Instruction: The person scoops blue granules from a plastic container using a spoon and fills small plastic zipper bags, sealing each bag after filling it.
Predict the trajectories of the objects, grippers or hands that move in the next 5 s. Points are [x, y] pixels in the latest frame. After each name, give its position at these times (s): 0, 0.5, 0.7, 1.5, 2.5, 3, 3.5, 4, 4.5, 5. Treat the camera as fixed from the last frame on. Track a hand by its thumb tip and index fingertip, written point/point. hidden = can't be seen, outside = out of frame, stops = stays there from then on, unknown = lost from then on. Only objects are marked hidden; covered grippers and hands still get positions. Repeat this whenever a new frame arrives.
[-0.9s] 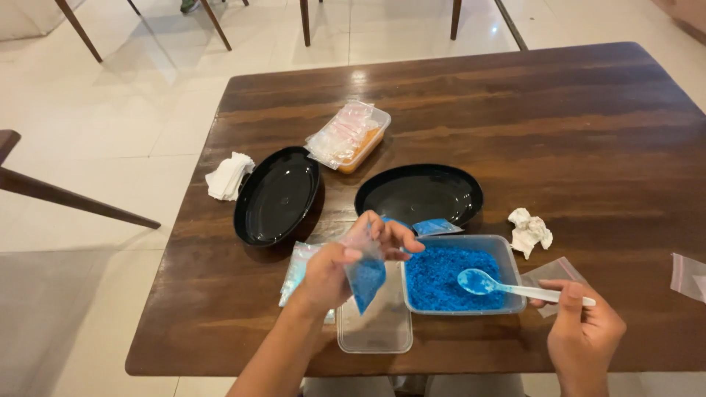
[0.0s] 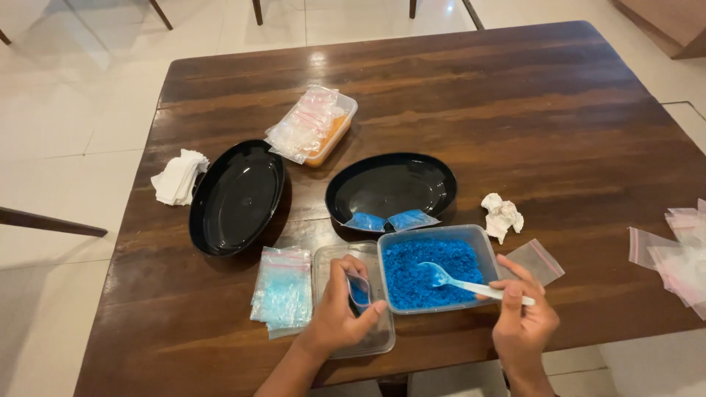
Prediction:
white plastic spoon: [472, 287] [449, 280] [450, 279] [456, 279] [371, 317] [358, 310] [365, 307] [396, 287] [478, 284] [487, 310]
small zipper bag of blue granules: [359, 292] [363, 298] [364, 298] [364, 297] [365, 302] [361, 302] [363, 303] [364, 300] [342, 302] [318, 308]
left hand: [384, 303]/[360, 277] [386, 308]/[364, 281] [388, 308]/[365, 282] [390, 307]/[364, 283] [391, 311]/[363, 285] [383, 315]/[364, 284] [386, 312]/[362, 284] [390, 309]/[358, 286] [355, 282]/[339, 276] [271, 273]/[324, 267]
right hand: [510, 281]/[485, 295] [494, 274]/[472, 288] [499, 271]/[477, 282] [519, 272]/[491, 284] [402, 321]/[392, 330] [372, 302]/[379, 326] [379, 298]/[381, 319] [423, 273]/[411, 289] [525, 266]/[505, 273] [570, 288]/[611, 273]

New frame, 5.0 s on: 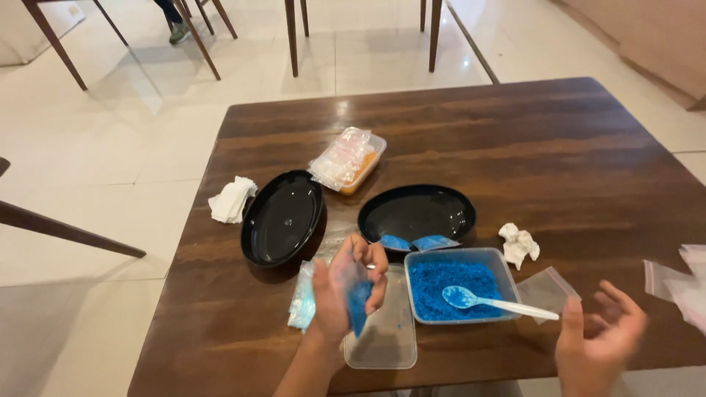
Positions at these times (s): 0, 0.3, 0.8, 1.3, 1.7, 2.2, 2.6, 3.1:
small zipper bag of blue granules: [355, 296] [416, 297] [388, 274] [374, 288] [363, 293] [369, 287] [374, 282] [407, 198]
left hand: [322, 260]/[359, 265] [398, 269]/[408, 274] [371, 262]/[383, 265] [361, 269]/[367, 276] [348, 270]/[358, 279] [355, 264]/[364, 277] [365, 263]/[364, 270] [291, 250]/[296, 237]
right hand: [574, 301]/[611, 289] [443, 323]/[450, 285] [408, 263]/[403, 266] [396, 268]/[388, 271] [388, 277]/[382, 284] [392, 276]/[381, 277] [379, 265]/[386, 279] [417, 189]/[417, 193]

